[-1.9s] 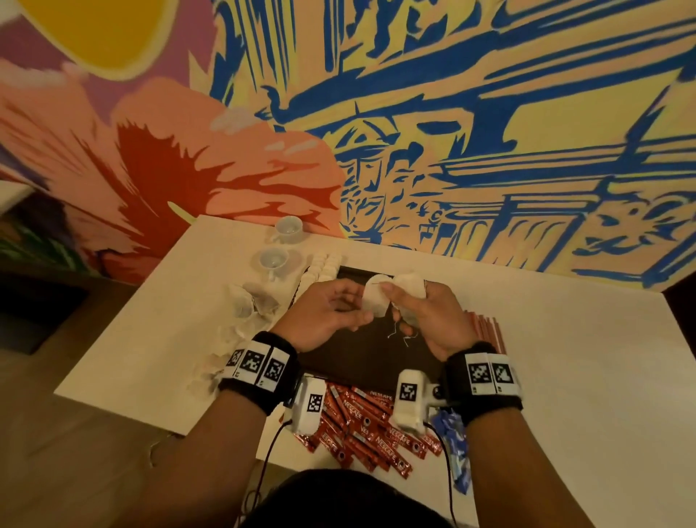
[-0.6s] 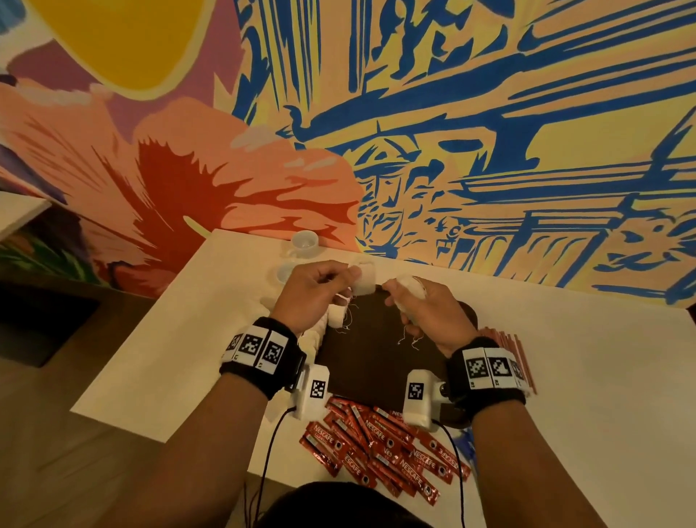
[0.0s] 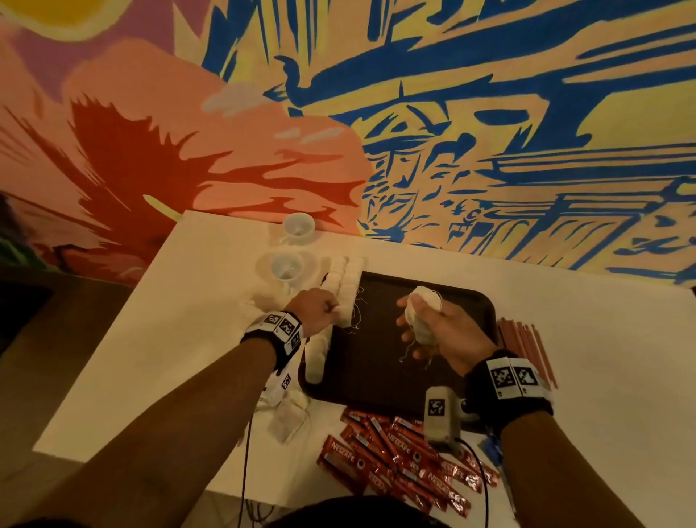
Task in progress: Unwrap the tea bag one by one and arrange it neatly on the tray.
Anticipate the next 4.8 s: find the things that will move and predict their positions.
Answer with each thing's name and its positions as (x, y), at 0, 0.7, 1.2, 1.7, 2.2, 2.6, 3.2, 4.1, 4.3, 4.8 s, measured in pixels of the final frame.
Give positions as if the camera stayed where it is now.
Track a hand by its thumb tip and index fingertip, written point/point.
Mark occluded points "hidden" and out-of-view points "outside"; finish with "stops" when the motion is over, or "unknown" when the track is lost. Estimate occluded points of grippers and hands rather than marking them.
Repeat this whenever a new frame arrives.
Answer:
bunch of white tea bags: (423, 311) (407, 312) (414, 322) (453, 339) (518, 365) (544, 390) (507, 360) (412, 329) (402, 332) (401, 334)
white tea bag: hidden hidden hidden hidden hidden (499, 405) (430, 369) (338, 327) (341, 332) (341, 332)
left hand: (340, 312)/(336, 312) (339, 311)/(337, 313) (330, 304)/(328, 298) (373, 314)/(378, 313) (504, 396)/(491, 380) (500, 416)/(481, 407) (433, 372)/(421, 397) (335, 326)/(337, 320) (334, 328)/(340, 328) (335, 313)/(341, 306)
right hand: (414, 295)/(399, 303) (404, 302)/(387, 306) (414, 315)/(393, 313) (443, 333)/(431, 329) (495, 363)/(474, 364) (515, 385)/(494, 382) (487, 344)/(468, 354) (409, 326)/(397, 322) (399, 328)/(390, 322) (399, 330)/(392, 323)

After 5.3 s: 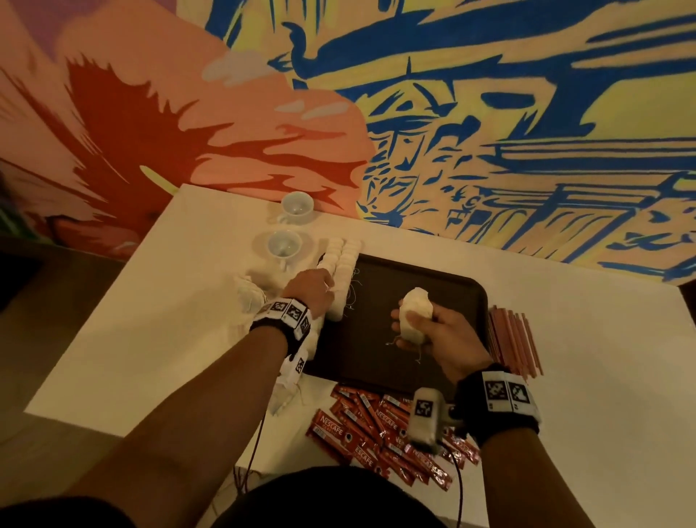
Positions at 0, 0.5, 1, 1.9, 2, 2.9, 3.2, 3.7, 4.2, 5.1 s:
bunch of white tea bags: (415, 315) (473, 334) (529, 367) (510, 382) (501, 364) (401, 308) (396, 311) (389, 316) (397, 316) (523, 344)
white tea bag: hidden (471, 353) (519, 411) (496, 443) (474, 429) (335, 319) (334, 317) (334, 312) (334, 316) hidden
left hand: (333, 292)/(333, 287) (426, 334)/(427, 320) (479, 378)/(470, 379) (470, 412)/(458, 407) (451, 398)/(448, 402) (333, 318)/(333, 318) (337, 315)/(337, 315) (333, 301)/(339, 301) (342, 282)/(348, 275) (467, 353)/(464, 340)
right hand: (409, 313)/(403, 303) (455, 325)/(447, 317) (503, 362)/(483, 364) (477, 384)/(468, 382) (471, 361)/(461, 361) (399, 315)/(391, 304) (392, 316)/(393, 304) (385, 323)/(387, 310) (391, 321)/(394, 308) (505, 323)/(482, 331)

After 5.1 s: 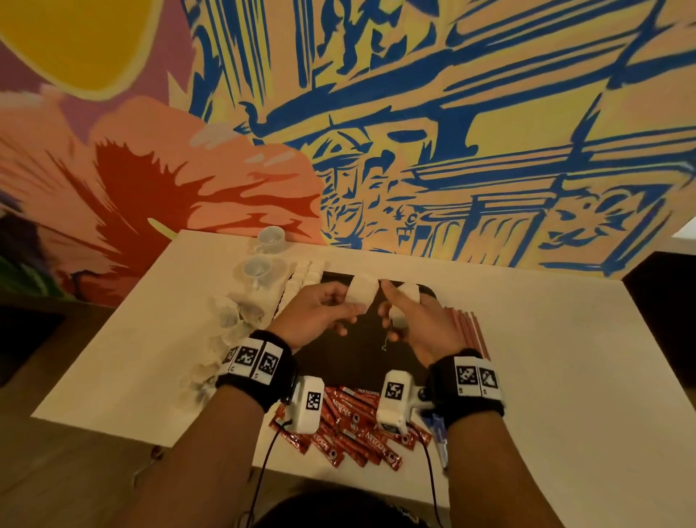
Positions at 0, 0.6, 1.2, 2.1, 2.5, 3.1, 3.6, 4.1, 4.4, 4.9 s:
bunch of white tea bags: (406, 298) (460, 307) (400, 317) (375, 296) (355, 314) (348, 315) (346, 306) (341, 298) (345, 304) hidden
white tea bag: (361, 293) (361, 321) (360, 321) (257, 273) (285, 313) (295, 320) (293, 322) hidden hidden hidden
white tea bag: hidden hidden hidden hidden hidden hidden hidden hidden (338, 300) (324, 321)
white tea bag: hidden hidden hidden hidden hidden hidden hidden hidden (358, 306) (370, 335)
left hand: (361, 307)/(363, 301) (356, 327)/(352, 321) (360, 334)/(359, 321) (268, 279)/(258, 291) (286, 316)/(293, 313) (298, 313)/(299, 310) (294, 297)/(298, 289) (320, 290)/(325, 290) (333, 295)/(333, 297) (315, 319)/(316, 309)
right hand: (386, 281)/(378, 294) (438, 291)/(433, 292) (374, 309)/(372, 314) (371, 267)/(354, 295) (348, 312)/(342, 309) (344, 318)/(338, 314) (346, 310)/(343, 302) (340, 302)/(337, 299) (353, 303)/(340, 306) (377, 325)/(365, 317)

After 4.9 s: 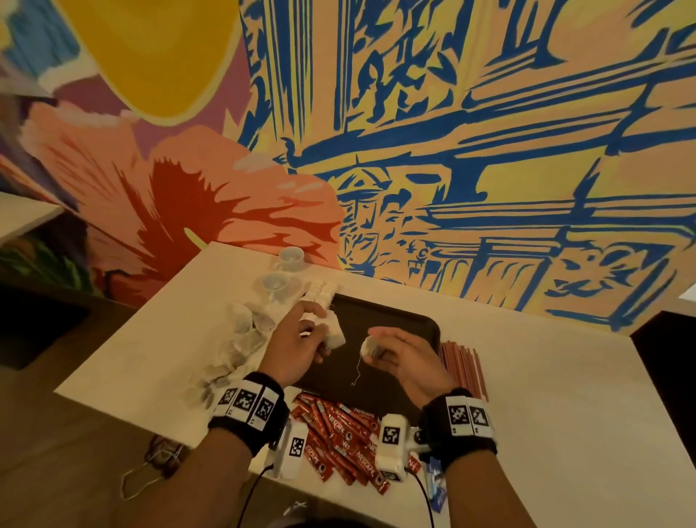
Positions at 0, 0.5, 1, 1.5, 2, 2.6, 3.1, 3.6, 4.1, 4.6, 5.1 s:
white tea bag: (329, 330) (337, 341) (313, 331) (288, 314) (277, 305) (299, 325) (305, 341) (306, 337) (301, 349) stops
white tea bag: (370, 348) (357, 349) (327, 342) (305, 328) (305, 325) (316, 355) (302, 366) (301, 357) (296, 354) stops
left hand: (322, 327)/(324, 318) (351, 351)/(350, 352) (319, 332)/(316, 341) (296, 314)/(299, 312) (281, 302)/(284, 300) (293, 323)/(289, 324) (300, 335)/(306, 333) (308, 329)/(308, 330) (263, 312)/(267, 310) (189, 385)/(194, 378) (203, 395)/(184, 384)
right hand: (377, 339)/(367, 331) (363, 354)/(360, 327) (343, 344)/(328, 345) (301, 324)/(297, 318) (299, 327)/(299, 313) (316, 349)/(318, 345) (300, 360)/(301, 358) (311, 353)/(308, 344) (301, 345)/(305, 339) (265, 380)/(268, 378) (213, 383)/(230, 355)

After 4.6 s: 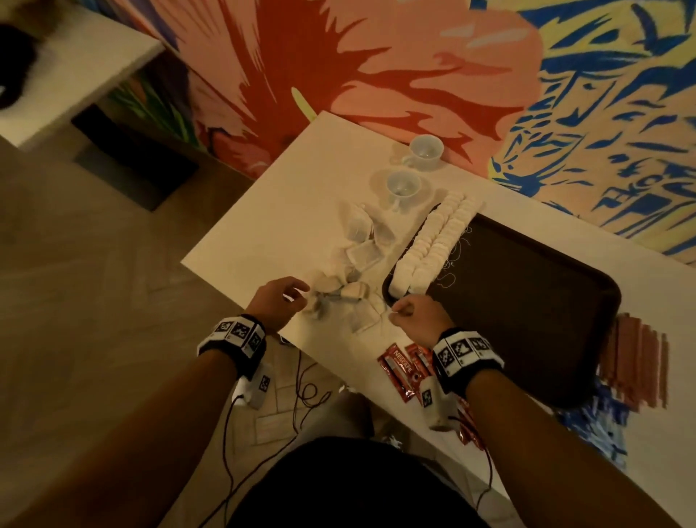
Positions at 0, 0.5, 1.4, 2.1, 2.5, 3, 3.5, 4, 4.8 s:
bunch of tea bags with tags: hidden hidden (337, 267) (330, 286) (345, 254) (389, 277) (362, 285) (386, 260) (490, 284)
white tea bag: hidden hidden hidden hidden hidden (327, 288) (320, 286) (327, 262) (473, 271)
left hand: (305, 299)/(310, 291) (316, 307)/(296, 287) (309, 312)/(305, 310) (318, 285)/(329, 277) (325, 242)/(327, 228) (320, 277)/(301, 273) (314, 281)/(308, 284) (325, 256)/(325, 254) (476, 274)/(481, 262)
right hand: (388, 316)/(390, 312) (328, 298)/(345, 269) (335, 273)/(344, 276) (307, 247)/(302, 275) (331, 269)/(329, 261) (380, 282)/(377, 279) (349, 288)/(364, 294) (374, 260)/(379, 258) (478, 269)/(459, 261)

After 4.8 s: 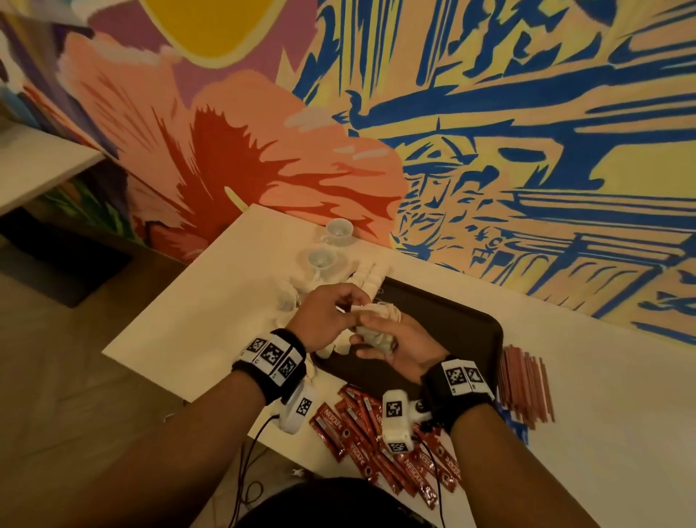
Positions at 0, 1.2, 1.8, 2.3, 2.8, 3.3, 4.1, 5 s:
bunch of tea bags with tags: (376, 326) (340, 324) (350, 306) (377, 326) (428, 350) (411, 343) (388, 315) (405, 342)
white tea bag: hidden (259, 376) (265, 348) (337, 315) (387, 332) (371, 332) (333, 281) (342, 346)
left hand: (366, 319)/(367, 309) (259, 383)/(252, 368) (268, 355)/(261, 351) (337, 314)/(340, 312) (382, 324)/(384, 325) (354, 331)/(376, 321) (337, 280)/(329, 288) (340, 338)/(346, 331)
right hand: (363, 314)/(351, 310) (325, 332)/(319, 319) (326, 305)/(327, 296) (350, 330)/(348, 312) (412, 328)/(391, 324) (384, 334)/(375, 333) (372, 295)/(367, 303) (393, 323)/(390, 329)

